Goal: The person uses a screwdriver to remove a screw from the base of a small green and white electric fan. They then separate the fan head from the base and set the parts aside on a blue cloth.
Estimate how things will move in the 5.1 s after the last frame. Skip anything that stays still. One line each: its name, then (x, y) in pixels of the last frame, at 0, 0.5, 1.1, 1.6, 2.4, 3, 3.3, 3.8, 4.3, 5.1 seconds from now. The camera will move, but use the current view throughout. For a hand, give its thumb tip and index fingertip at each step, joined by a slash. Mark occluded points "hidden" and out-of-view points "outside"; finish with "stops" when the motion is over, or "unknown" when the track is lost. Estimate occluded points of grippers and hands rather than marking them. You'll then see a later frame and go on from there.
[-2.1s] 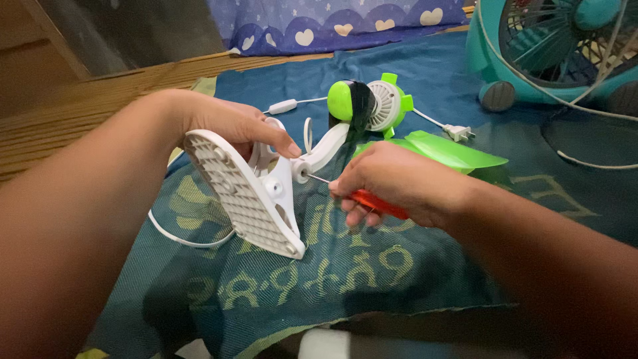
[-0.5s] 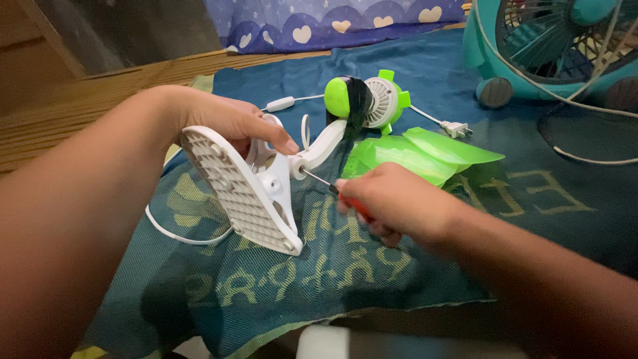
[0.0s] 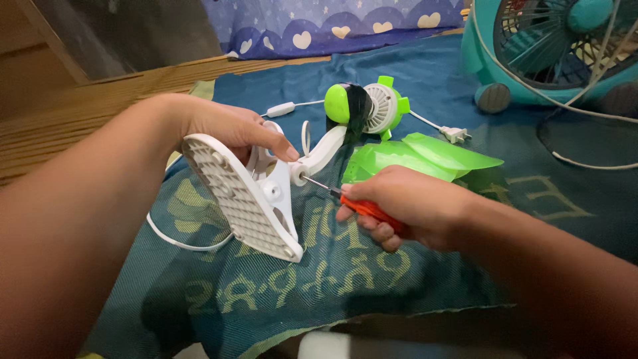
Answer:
right hand: (342, 189)/(342, 218) (342, 195)/(346, 216) (340, 182)/(342, 213) (340, 189)/(341, 215) (343, 197)/(353, 214) (335, 191)/(354, 217) (342, 196)/(354, 215) (345, 204)/(354, 217) (333, 199)/(351, 219) (348, 190)/(344, 215)

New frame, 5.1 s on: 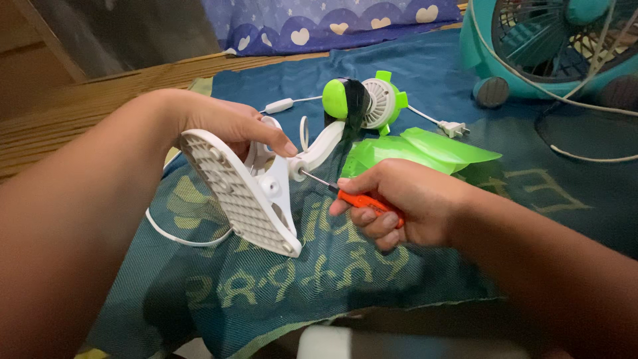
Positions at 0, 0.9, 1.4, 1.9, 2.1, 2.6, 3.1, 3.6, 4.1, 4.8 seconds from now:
left hand: (294, 155)/(278, 171) (293, 154)/(283, 171) (293, 156)/(281, 173) (294, 156)/(280, 171) (295, 156)/(277, 169) (295, 153)/(281, 170) (304, 167)/(279, 172) (299, 169)/(280, 168) (310, 161)/(282, 166) (299, 167)/(263, 169)
right hand: (345, 185)/(342, 210) (344, 186)/(341, 211) (344, 186)/(342, 211) (329, 194)/(349, 206) (337, 187)/(344, 212) (343, 169)/(349, 203) (337, 189)/(351, 204) (339, 189)/(353, 203) (352, 195)/(362, 205) (346, 192)/(353, 219)

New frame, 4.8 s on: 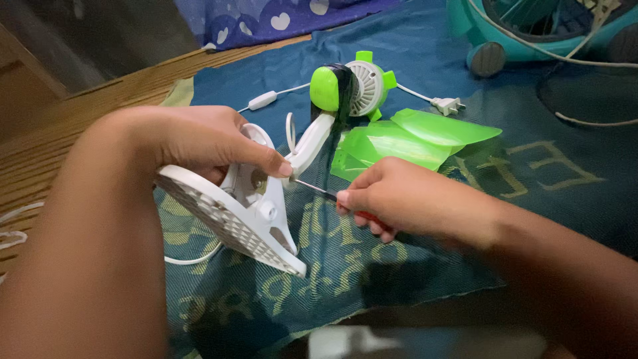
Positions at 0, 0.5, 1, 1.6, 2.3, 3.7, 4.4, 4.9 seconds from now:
small green and white clip fan: (282, 179) (285, 181) (284, 181) (276, 183) (278, 174) (280, 178) (282, 157) (277, 148)
orange-handled screwdriver: (351, 206) (344, 196) (358, 187) (323, 194) (323, 172) (324, 172) (346, 171) (353, 187)
left hand: (280, 176)/(246, 180) (283, 176)/(248, 186) (284, 176)/(252, 187) (279, 176)/(256, 191) (281, 164)/(260, 156) (288, 176)/(279, 121) (285, 148)/(273, 136) (266, 143)/(264, 131)
right hand: (334, 197)/(345, 223) (333, 197)/(352, 215) (344, 202)/(360, 184) (289, 166)/(297, 189) (296, 149)/(295, 173) (305, 146)/(312, 175) (340, 143)/(323, 169) (342, 173)/(335, 192)

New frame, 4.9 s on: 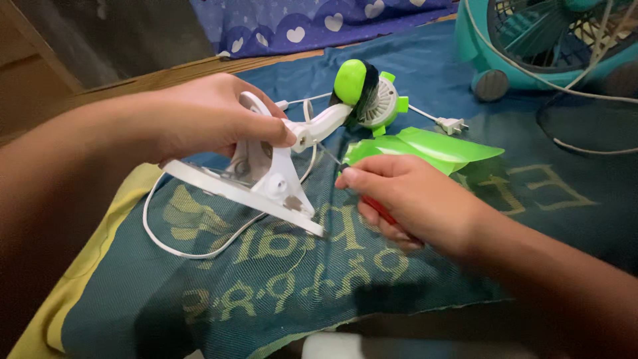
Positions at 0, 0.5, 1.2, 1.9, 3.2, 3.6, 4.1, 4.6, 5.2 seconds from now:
small green and white clip fan: (291, 148) (289, 158) (290, 164) stops
left hand: (283, 142)/(279, 131) (282, 151)/(283, 146) (293, 160)/(278, 159) (295, 160)/(284, 165) (299, 161)/(286, 165) (298, 164)/(286, 170) (297, 163)/(285, 165) stops
right hand: (352, 175)/(342, 194) (336, 186)/(347, 191) (342, 178)/(341, 205) (342, 175)/(347, 201) (345, 186)/(353, 194) (340, 178)/(344, 199) (339, 179)/(329, 199) (342, 180)/(342, 204) (343, 179)/(354, 199)

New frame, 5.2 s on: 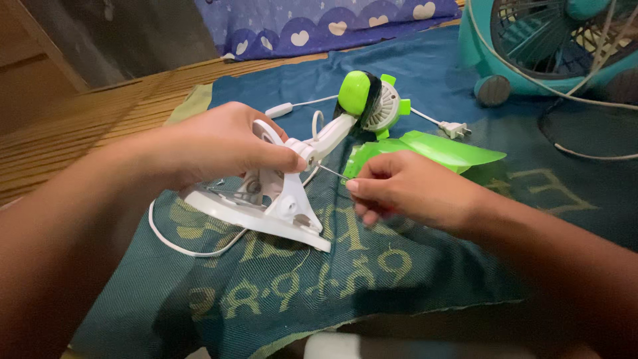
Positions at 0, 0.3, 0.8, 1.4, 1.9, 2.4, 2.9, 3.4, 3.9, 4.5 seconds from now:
orange-handled screwdriver: (365, 190) (366, 183) (369, 176) (370, 195) (372, 200) (370, 198) (374, 201) (376, 201) (376, 197) (376, 194)
right hand: (347, 183)/(356, 203) (347, 189)/(363, 199) (352, 183)/(369, 180) (361, 191)/(367, 208) (361, 184)/(363, 208) (362, 181)/(361, 210) (362, 183)/(366, 211) (371, 188)/(371, 211) (376, 185)/(375, 206) (371, 191)/(376, 206)

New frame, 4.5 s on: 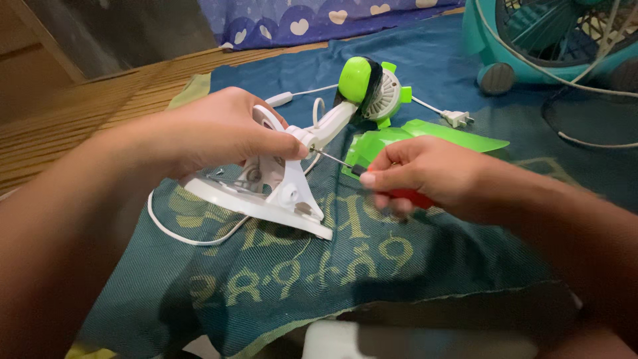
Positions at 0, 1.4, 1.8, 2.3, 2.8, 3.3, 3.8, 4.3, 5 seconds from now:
orange-handled screwdriver: (377, 182) (377, 166) (351, 167) (344, 163) (336, 139) (393, 206) (383, 193) (376, 190) (376, 190)
right hand: (372, 179)/(377, 194) (353, 149)/(344, 165) (326, 149)/(325, 157) (321, 149)/(318, 152) (318, 143)/(321, 163) (377, 192)/(378, 208) (371, 171)/(365, 204) (360, 170)/(357, 200) (357, 171)/(356, 199)

